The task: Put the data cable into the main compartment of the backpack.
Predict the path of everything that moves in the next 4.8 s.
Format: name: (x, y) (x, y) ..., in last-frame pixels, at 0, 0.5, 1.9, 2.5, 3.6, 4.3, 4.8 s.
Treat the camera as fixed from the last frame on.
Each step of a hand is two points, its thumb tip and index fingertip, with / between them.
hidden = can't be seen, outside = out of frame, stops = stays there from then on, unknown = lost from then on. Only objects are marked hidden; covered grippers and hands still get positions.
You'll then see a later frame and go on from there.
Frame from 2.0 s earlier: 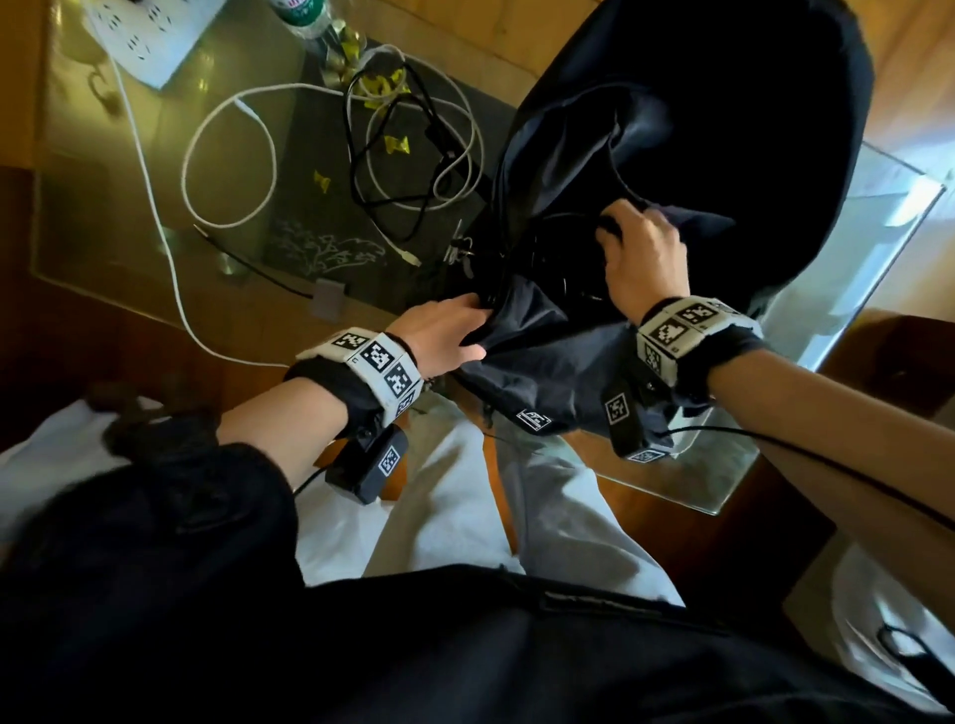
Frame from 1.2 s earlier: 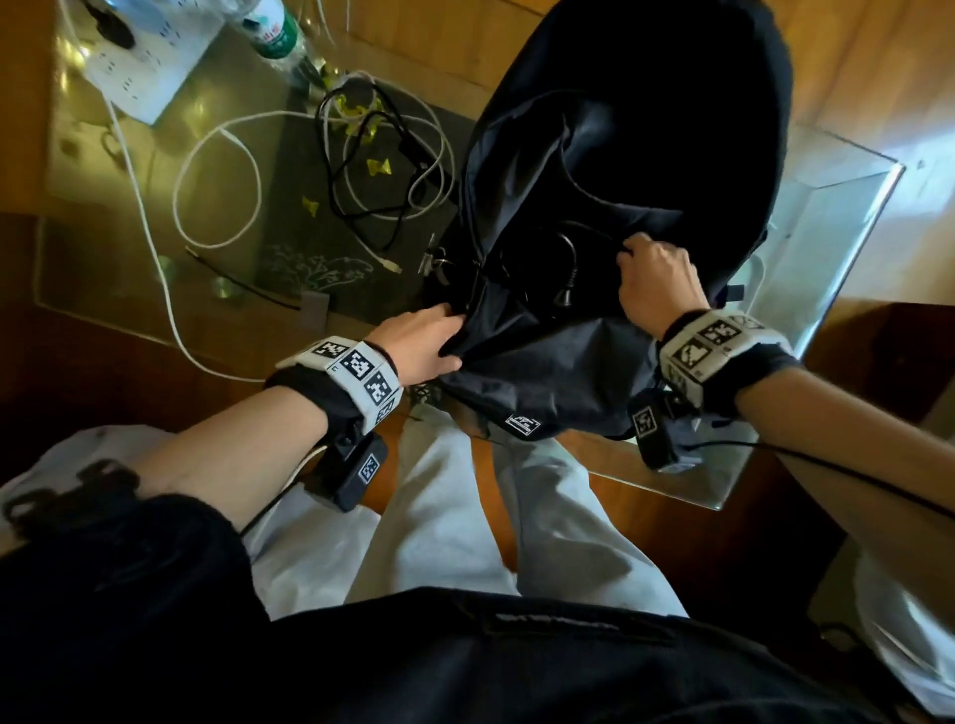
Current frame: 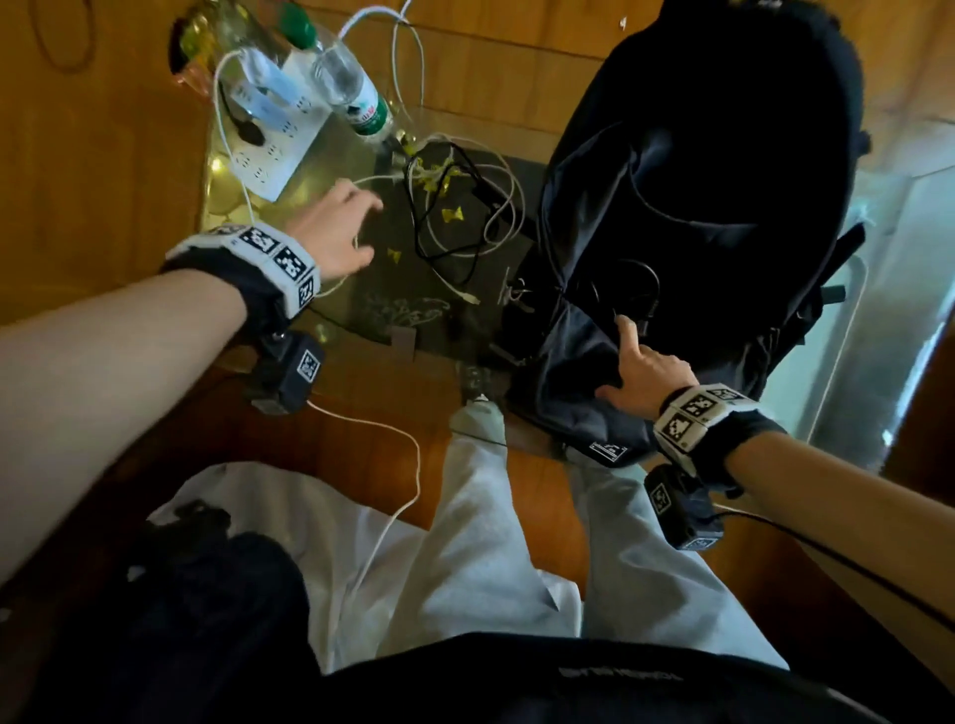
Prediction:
black backpack: (689, 231) (680, 243) (691, 245) (686, 234) (685, 217) (680, 254) (667, 229)
gray adapter with short black lead: (403, 342) (403, 342) outside hidden hidden hidden hidden
black coiled cable: (451, 209) (451, 209) (451, 209) (451, 209) (451, 209) (447, 235) (403, 276)
left hand: (375, 254)/(381, 207) (402, 274)/(413, 237) outside (702, 223)/(712, 210) (406, 278)/(421, 247) (425, 295)/(435, 271) (409, 297)/(403, 299)
right hand: (595, 388)/(618, 315) (579, 369)/(601, 320) (634, 365)/(625, 350) (700, 350)/(678, 341) (572, 348)/(592, 327) (563, 347)/(595, 320) (558, 345)/(589, 313)

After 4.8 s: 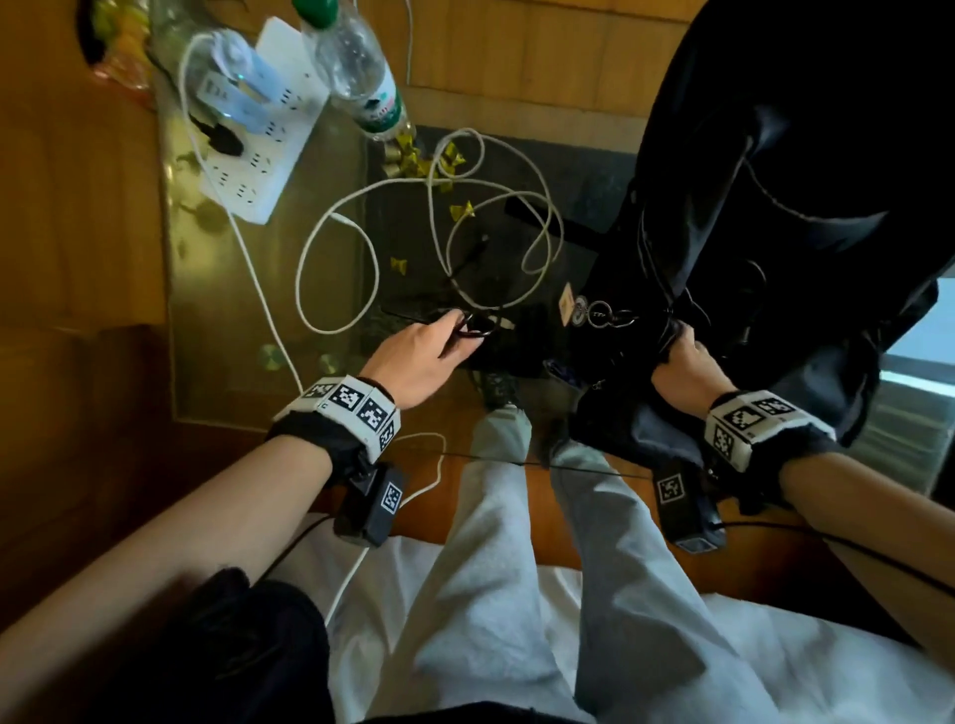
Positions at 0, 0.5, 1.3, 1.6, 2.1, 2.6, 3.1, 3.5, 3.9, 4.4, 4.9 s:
black backpack: (783, 224) (787, 232) (765, 252) (763, 244) (749, 229) (744, 233) (763, 225) (777, 250) (785, 243) (771, 249) (763, 242)
black coiled cable: (466, 311) (660, 328) (881, 177) (880, 145) (789, 170) (854, 212) (846, 181) stops
white data cable: (448, 231) (448, 231) (448, 231) (448, 231) (448, 231) (448, 231) (448, 231) (448, 231) (426, 241) (414, 247) (414, 247)
left hand: (479, 336)/(464, 336) (702, 308)/(596, 328) (899, 159)/(816, 211) (920, 87)/(835, 124) (789, 172)/(779, 188) (833, 208)/(878, 201) (519, 244)/(542, 252) (542, 250)/(578, 213) (453, 281)/(470, 260) (345, 361)/(297, 327) (375, 287)/(353, 266)
right hand: (654, 367)/(675, 324) (674, 407)/(665, 387) (800, 407)/(773, 386) (818, 379)/(791, 361) (794, 371)/(771, 356) (770, 368)/(755, 343) (647, 370)/(682, 323) (622, 361)/(667, 314) (617, 358)/(670, 316) (613, 352)/(671, 318) (612, 351)/(668, 318)

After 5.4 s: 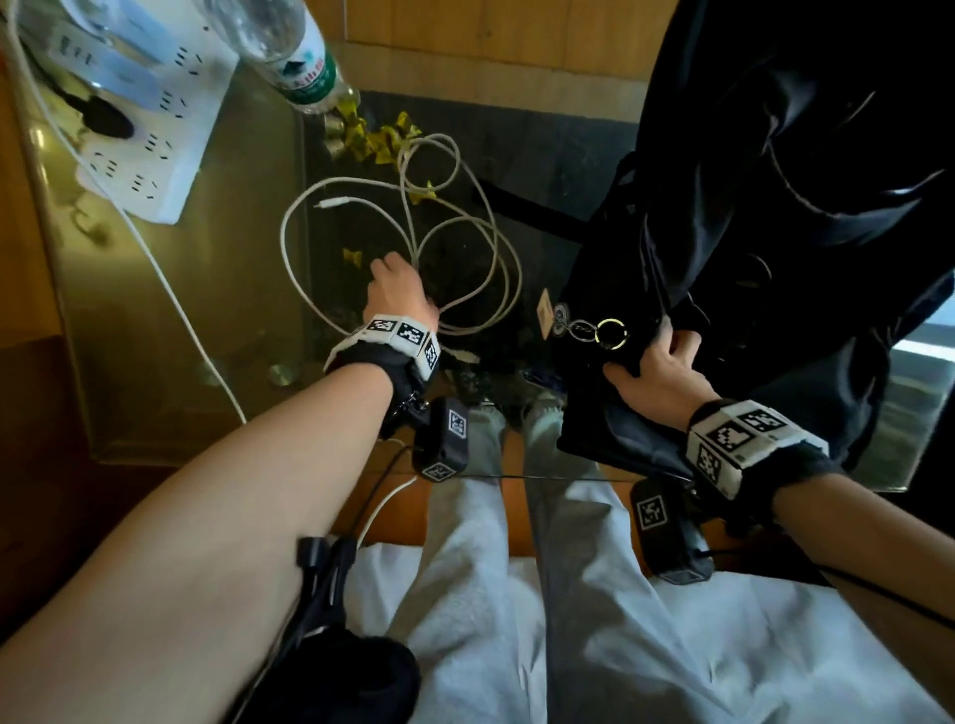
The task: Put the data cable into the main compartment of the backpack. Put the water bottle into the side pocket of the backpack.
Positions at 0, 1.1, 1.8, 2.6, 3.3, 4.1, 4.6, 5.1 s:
black backpack: (783, 239) (812, 189) (845, 214) (845, 214) (845, 214) (845, 214) (795, 240) (829, 241)
white data cable: (415, 246) (485, 357) outside outside (870, 179) (906, 154) hidden hidden
left hand: (426, 299)/(400, 270) (538, 315)/(483, 351) outside/(936, 190) outside (792, 183)/(789, 156) (830, 141)/(837, 136) (748, 210)/(801, 146) (677, 234)/(746, 161)
right hand: (605, 362)/(662, 316) (580, 351)/(667, 253) (808, 277)/(797, 310) outside (893, 188)/(867, 173) (918, 177)/(894, 140) (797, 159)/(765, 150) (826, 138)/(803, 103)

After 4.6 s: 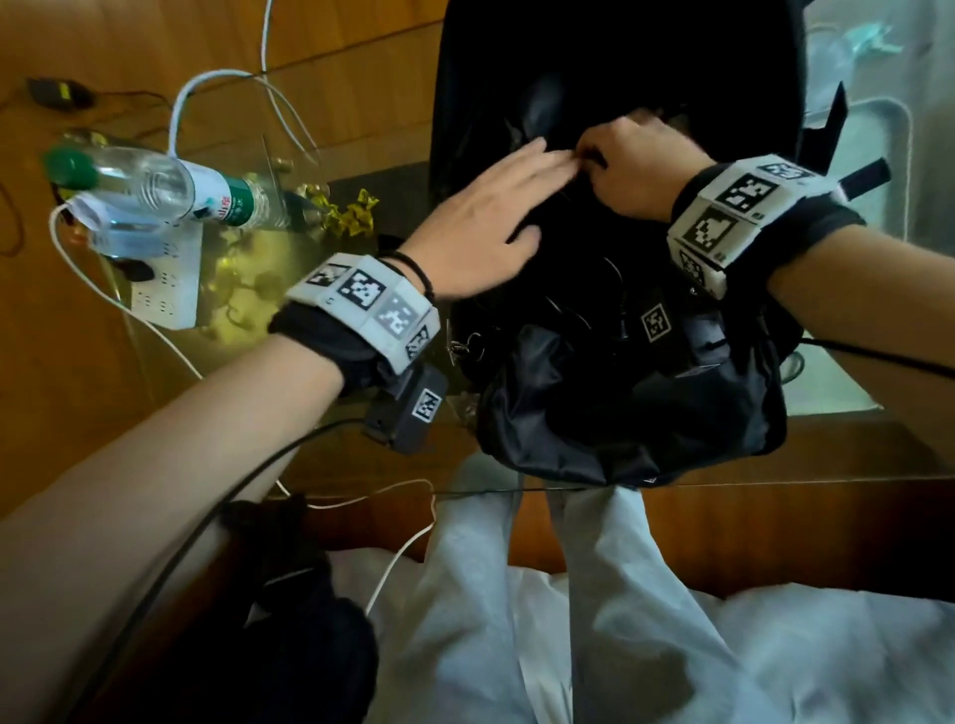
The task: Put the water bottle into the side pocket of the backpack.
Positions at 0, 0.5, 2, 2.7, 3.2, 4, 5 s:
black backpack: (619, 231) (607, 235) (444, 280) (600, 266) (616, 337) (620, 247) (598, 302)
water bottle with green cap: (164, 185) (164, 185) (383, 405) (610, 289) (553, 267) (666, 421) (666, 421)
left hand: (530, 225)/(567, 153) (470, 263)/(509, 185) (341, 434)/(343, 399) (523, 406)/(500, 381) (505, 435)/(502, 434) (474, 326)/(460, 275) (546, 356)/(589, 344)
right hand: (586, 160)/(574, 154) (571, 143)/(563, 113) (343, 461)/(338, 408) (589, 292)/(610, 261) (506, 251)/(539, 239) (716, 123)/(654, 116) (701, 267)/(688, 250)

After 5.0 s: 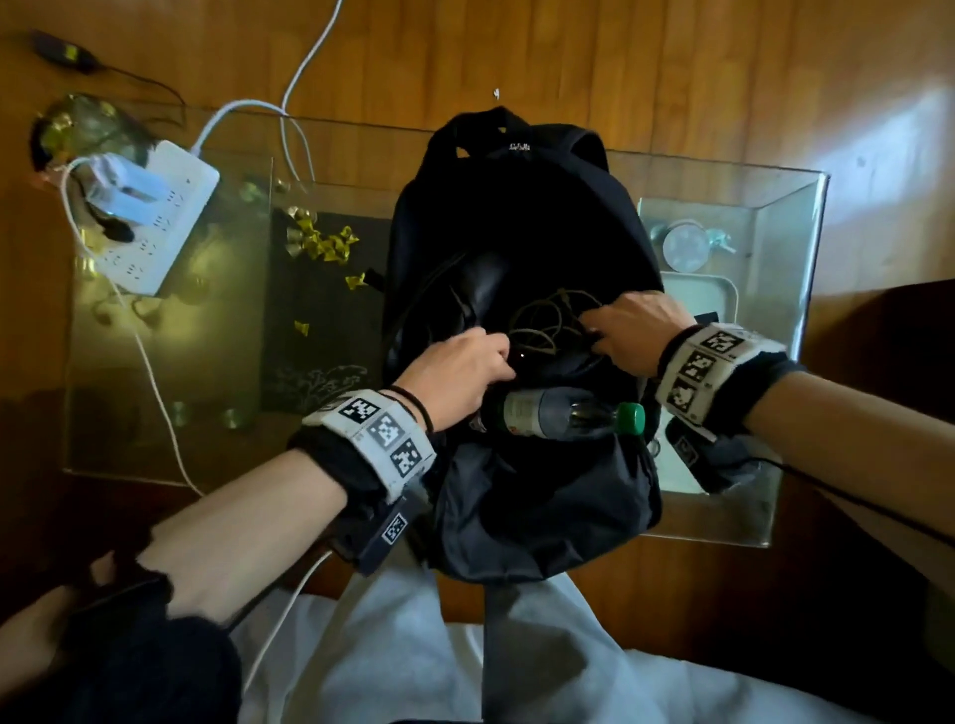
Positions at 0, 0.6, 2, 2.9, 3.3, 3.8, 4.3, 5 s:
black backpack: (530, 336) (496, 356) (498, 369) (506, 369) (491, 387) (556, 402) (552, 383) (540, 325)
left hand: (485, 374)/(515, 374) (465, 454)/(476, 453) (444, 465)/(479, 451) (451, 465)/(482, 452) (452, 474)/(481, 445) (499, 475)/(513, 444) (429, 342)/(421, 333) (444, 276)/(447, 273)
right hand: (594, 339)/(588, 328) (510, 377)/(513, 359) (532, 456)/(515, 411) (516, 434)/(508, 398) (528, 455)/(491, 419) (643, 323)/(627, 295) (649, 339)/(710, 326) (660, 235)/(687, 240)

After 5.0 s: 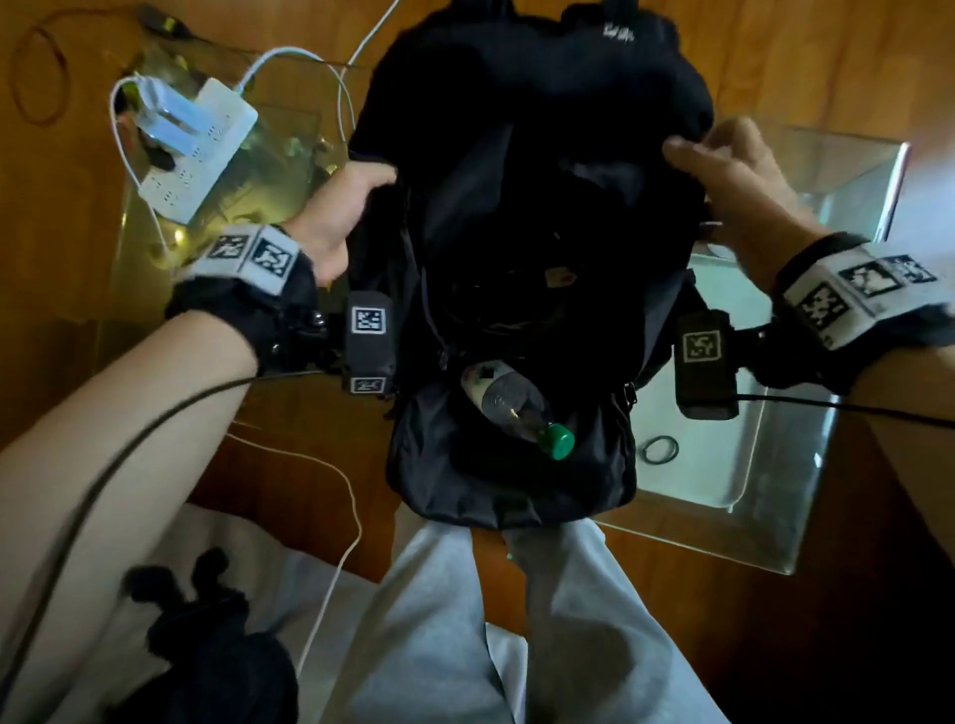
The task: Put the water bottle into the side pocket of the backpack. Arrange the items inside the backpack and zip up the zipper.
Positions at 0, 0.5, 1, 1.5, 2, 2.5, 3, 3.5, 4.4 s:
black backpack: (525, 254) (522, 295) (521, 291) (521, 291) (524, 299) (537, 285) (533, 299) (522, 316) (503, 306)
water bottle with green cap: (513, 406) (513, 406) (510, 401) (516, 390) (529, 398) (501, 327) (493, 330) (472, 369) hidden
left hand: (418, 178)/(429, 185) (414, 185)/(390, 196) (439, 371)/(477, 346) (438, 327)/(467, 270) (409, 401)/(391, 376) (430, 436)/(398, 404) (409, 455)/(404, 444) (384, 445)/(363, 414) (479, 397)/(485, 387)
right hand: (661, 144)/(693, 151) (648, 195)/(633, 171) (520, 400)/(519, 394) (523, 429)/(535, 356) (508, 442)/(539, 420) (525, 364)/(490, 288) (507, 396)/(492, 359) (512, 412)/(500, 399) (624, 472)/(632, 466)

